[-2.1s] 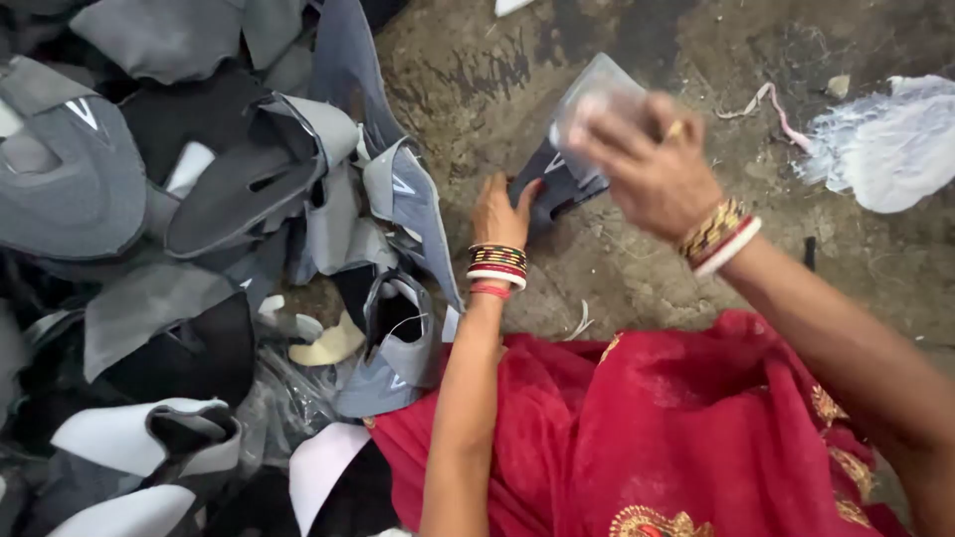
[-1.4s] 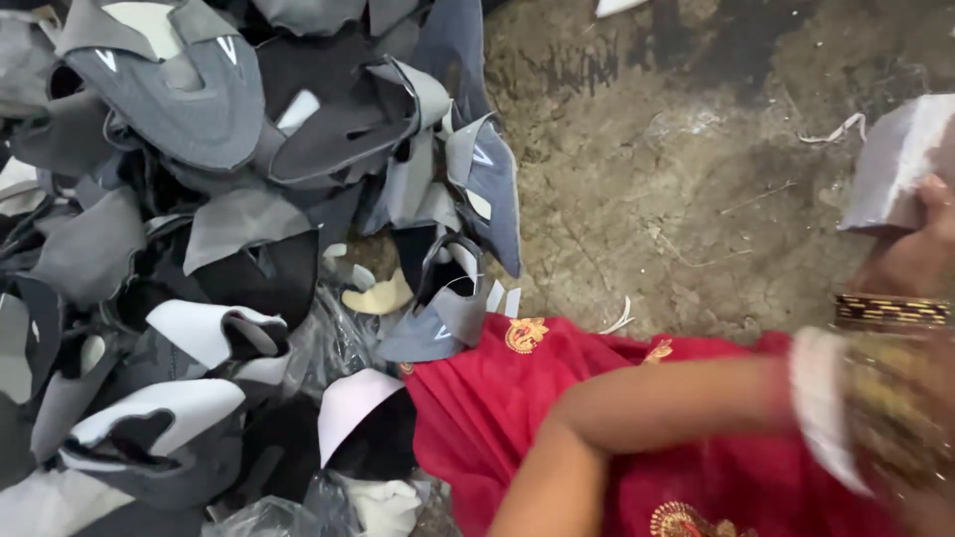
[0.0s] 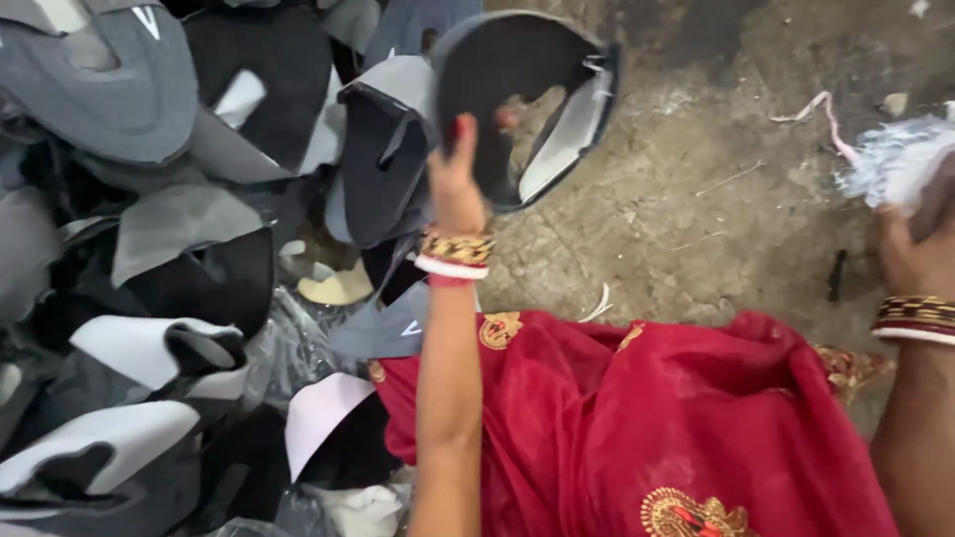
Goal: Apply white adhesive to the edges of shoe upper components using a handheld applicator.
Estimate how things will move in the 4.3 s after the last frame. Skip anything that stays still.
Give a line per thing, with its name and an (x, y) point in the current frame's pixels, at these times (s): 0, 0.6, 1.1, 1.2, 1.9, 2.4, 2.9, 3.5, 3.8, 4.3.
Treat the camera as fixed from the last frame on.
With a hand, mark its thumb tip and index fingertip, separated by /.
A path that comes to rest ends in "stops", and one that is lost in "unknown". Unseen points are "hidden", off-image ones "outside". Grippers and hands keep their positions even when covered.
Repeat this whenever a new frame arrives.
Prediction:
glue-coated sponge applicator block: (925, 176) (711, 177) (662, 126) (669, 140) (612, 118) (625, 143) (634, 143) (685, 122) (718, 75) hidden
grey-blue shoe upper: (522, 107) (703, 81) (697, 71) (690, 95) (584, 109) (605, 110) (644, 94) (860, 4) outside (856, 1)
left hand: (456, 120)/(489, 113) (644, 106)/(660, 67) (645, 116)/(636, 90) (632, 127)/(626, 109) (543, 149)/(544, 147) (560, 139)/(552, 132) (578, 139)/(556, 130) (686, 92)/(717, 31) (730, 27)/outside outside
right hand: (893, 206)/(940, 179) (722, 181)/(713, 140) (646, 178)/(638, 136) (643, 184)/(632, 137) (614, 152)/(592, 109) (615, 194)/(589, 145) (627, 202)/(606, 150) (634, 183)/(630, 157) (679, 131)/(663, 94) (677, 105)/(677, 68)

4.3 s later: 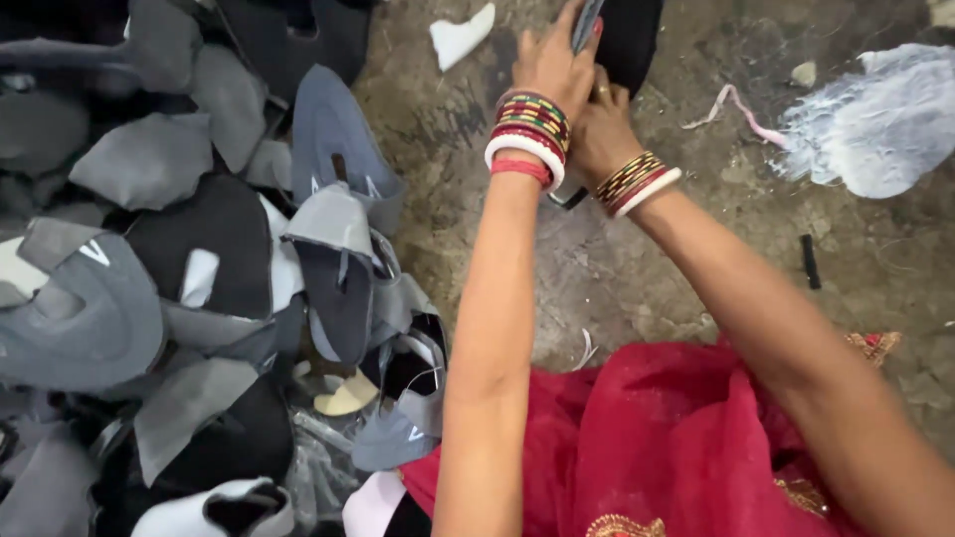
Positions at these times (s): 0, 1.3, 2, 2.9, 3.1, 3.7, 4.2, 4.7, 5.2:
glue-coated sponge applicator block: hidden (808, 105) (536, 109) (519, 126) (580, 157) (593, 122) (635, 99) (572, 93) (576, 94)
grey-blue shoe upper: (615, 52) (533, 132) (513, 195) (518, 177) (525, 184) (531, 183) (539, 170) (513, 179) (536, 167)
left hand: (592, 30)/outside (474, 189)/(460, 182) (537, 246)/(518, 193) (548, 222)/(542, 191) (542, 221)/(544, 191) (546, 222)/(534, 195) (531, 204)/(523, 184) (528, 202)/(520, 179) (514, 190)/(509, 189)
right hand: (559, 144)/(545, 112) (845, 126)/(806, 49) (568, 105)/(538, 70) (541, 183)/(507, 149) (598, 204)/(555, 169) (606, 167)/(574, 126) (647, 132)/(636, 69) (597, 152)/(553, 114) (588, 155)/(553, 113)

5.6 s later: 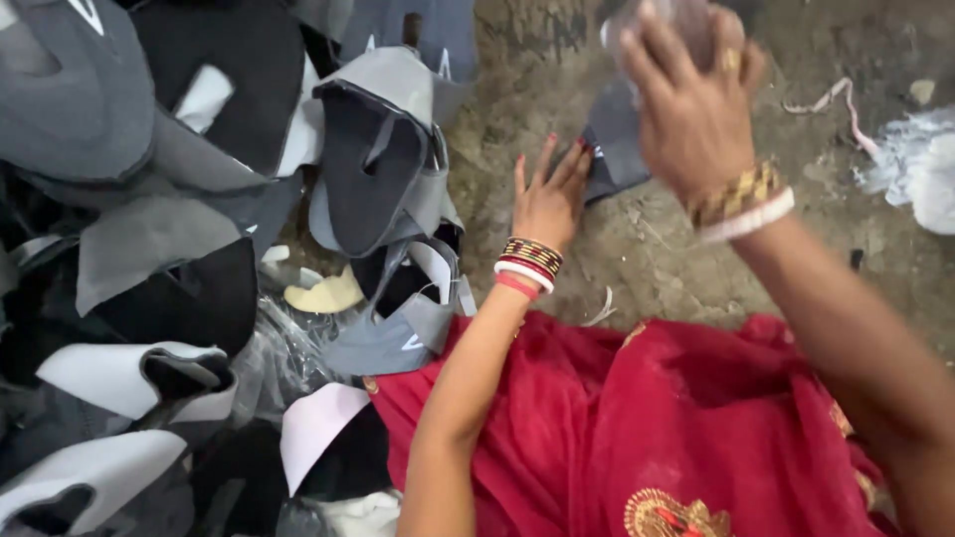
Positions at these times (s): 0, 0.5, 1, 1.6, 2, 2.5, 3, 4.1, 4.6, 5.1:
glue-coated sponge applicator block: (657, 33) (638, 134) (657, 50) (889, 148) (935, 142) outside outside outside outside outside
grey-blue shoe upper: (615, 142) (650, 105) (616, 142) hidden hidden hidden hidden hidden hidden hidden
grey-blue shoe upper: (376, 146) (376, 146) (376, 146) (376, 146) (418, 112) (331, 124) (635, 53) (826, 67) (699, 69) (713, 65)
left hand: (579, 183)/(589, 146) (578, 185)/(590, 153) (573, 191)/(575, 149) (939, 179)/(936, 162) (440, 134)/(458, 82) (351, 172)/(335, 117) (496, 111)/(487, 73) (677, 105)/(713, 18) (616, 83)/(624, 82) (613, 71)/(625, 80)
right hand: (650, 105)/(631, 62) (645, 185)/(612, 145) (658, 113)/(625, 63) (909, 166)/(920, 134) unknown

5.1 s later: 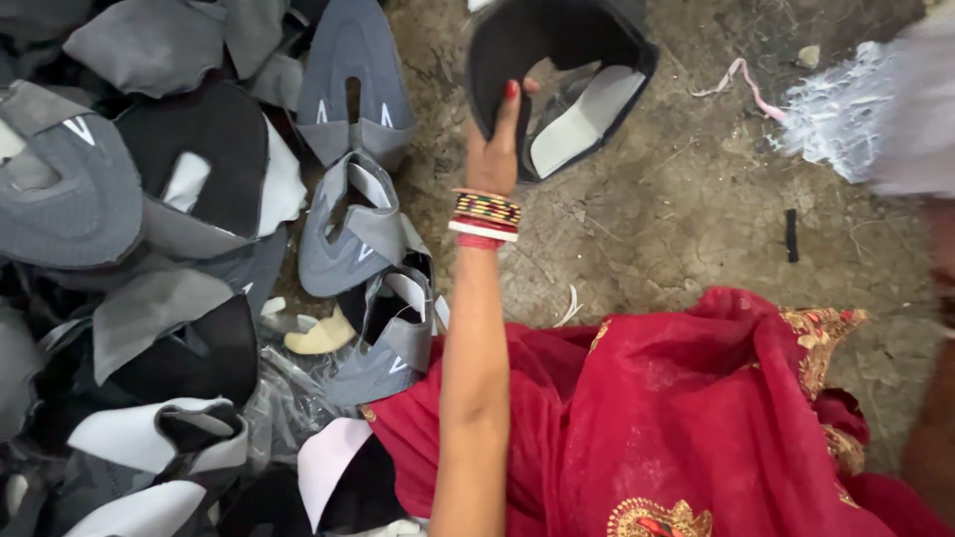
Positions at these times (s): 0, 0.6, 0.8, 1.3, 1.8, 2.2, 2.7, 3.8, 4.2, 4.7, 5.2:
glue-coated sponge applicator block: (913, 112) (630, 101) (581, 111) (599, 132) (523, 97) (540, 123) (585, 98) (619, 67) (632, 68) (605, 125) (567, 140)
grey-blue shoe upper: (564, 82) (626, 68) (590, 73) (562, 114) (492, 120) (505, 118) (537, 99) (681, 5) (692, 11) (676, 2) (592, 99)
left hand: (509, 90)/(529, 94) (604, 99)/(591, 86) (548, 113)/(523, 100) (524, 161)/(510, 136) (499, 165)/(486, 146) (501, 162)/(492, 150) (513, 159)/(498, 136) (622, 9)/outside (643, 15)/outside (603, 75)/(594, 34) (548, 166)/(533, 137)
right hand: (928, 185)/(903, 171) (621, 132)/(602, 94) (582, 165)/(551, 118) (588, 156)/(584, 131) (525, 163)/(489, 122) (552, 185)/(508, 146) (585, 158)/(538, 113) (595, 124)/(574, 98) (600, 117)/(584, 83) (599, 193)/(573, 159) (566, 199)/(537, 160)

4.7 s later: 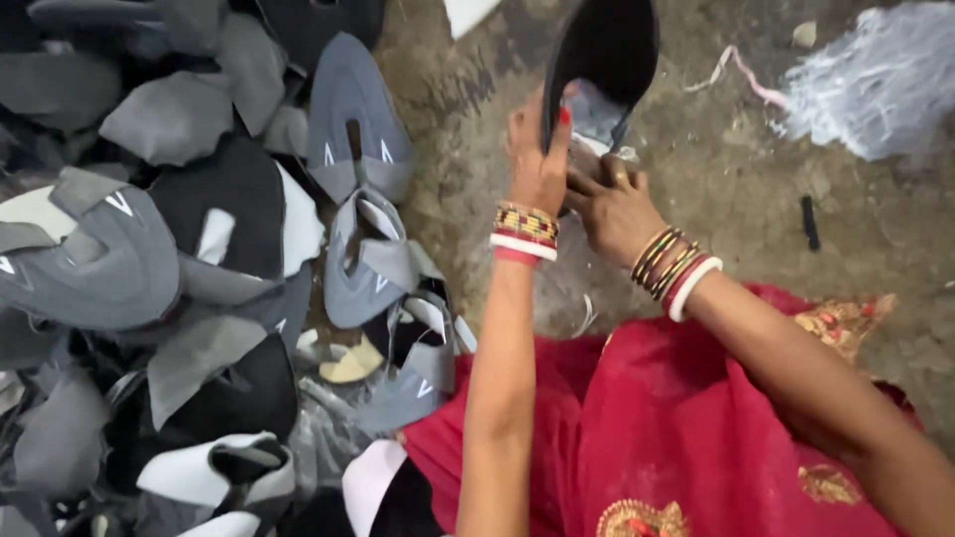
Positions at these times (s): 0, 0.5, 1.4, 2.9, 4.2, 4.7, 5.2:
glue-coated sponge applicator block: (589, 161) (556, 178) (878, 50) (531, 163) (648, 150) (611, 154) (623, 137)
grey-blue shoe upper: (601, 75) (550, 160) (547, 131) (504, 199) (531, 197) (530, 192) (541, 205)
left hand: (569, 126)/(555, 90) (530, 215)/(514, 189) (489, 191)/(473, 178) (564, 252)/(545, 213) (526, 238)/(527, 218) (523, 222)/(524, 206) (496, 216)/(492, 217)
right hand: (593, 225)/(564, 196) (564, 233)/(531, 201) outside/(929, 50) (537, 210)/(511, 173) (633, 207)/(618, 159) (630, 161)/(623, 108) (627, 182)/(618, 116)

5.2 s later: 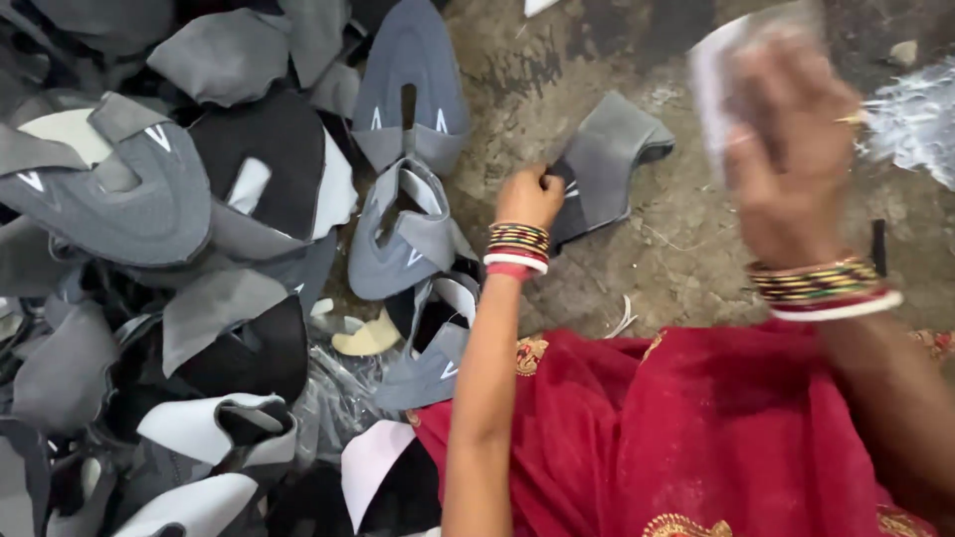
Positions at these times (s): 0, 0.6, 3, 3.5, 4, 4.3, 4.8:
glue-coated sponge applicator block: (754, 82) (594, 117) hidden hidden hidden outside outside
grey-blue shoe upper: (600, 167) (576, 205) hidden hidden hidden hidden hidden
grey-blue shoe upper: (409, 90) (409, 90) (488, 77) (485, 94) (670, 37) (659, 57) (666, 71)
left hand: (550, 171)/(544, 173) (558, 216)/(559, 181) (459, 96)/(443, 110) (457, 115)/(428, 60) (589, 118)/(598, 41) (602, 105)/(621, 75) (619, 73)/(618, 53)
right hand: (742, 135)/(756, 57) (602, 182)/(566, 148) unknown

